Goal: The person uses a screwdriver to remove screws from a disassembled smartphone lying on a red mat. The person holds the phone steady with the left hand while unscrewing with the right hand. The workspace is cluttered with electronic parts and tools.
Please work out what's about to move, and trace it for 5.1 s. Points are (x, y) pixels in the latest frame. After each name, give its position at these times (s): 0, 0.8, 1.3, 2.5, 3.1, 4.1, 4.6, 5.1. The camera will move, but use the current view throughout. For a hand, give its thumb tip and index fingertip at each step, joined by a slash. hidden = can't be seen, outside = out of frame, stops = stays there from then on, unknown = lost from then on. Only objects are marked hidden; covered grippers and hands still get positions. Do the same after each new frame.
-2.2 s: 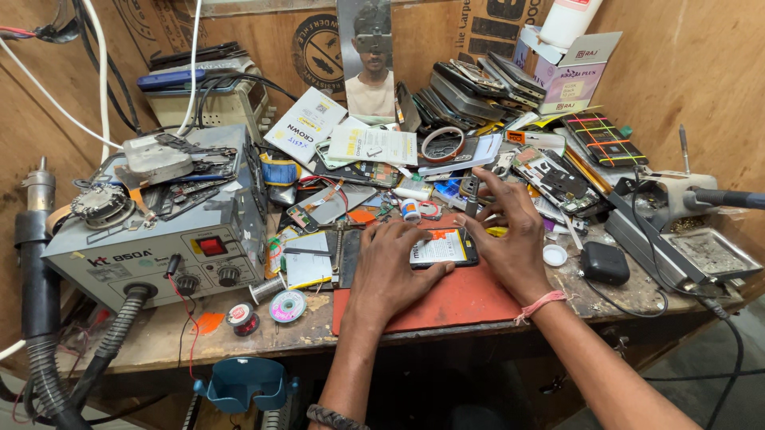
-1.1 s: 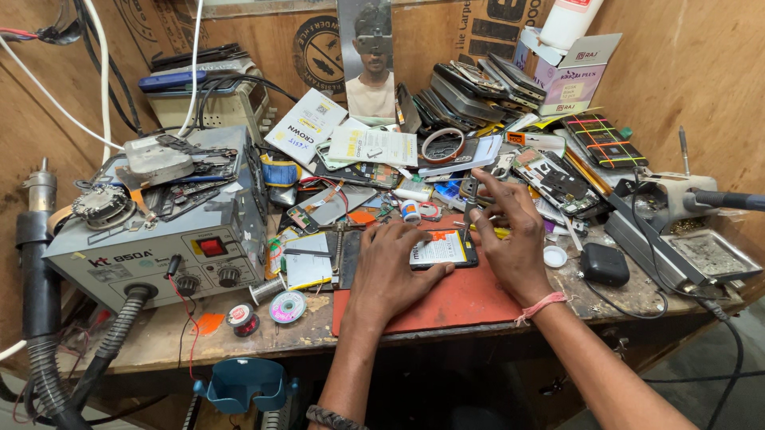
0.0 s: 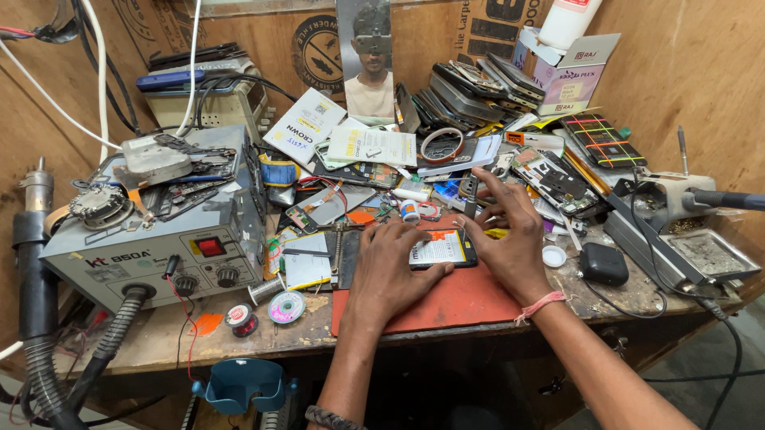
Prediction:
right hand: (464, 220)/(475, 169) (468, 217)/(478, 169) (467, 216)/(477, 170) (479, 219)/(479, 168) (474, 218)/(480, 169) (477, 211)/(479, 168) stops

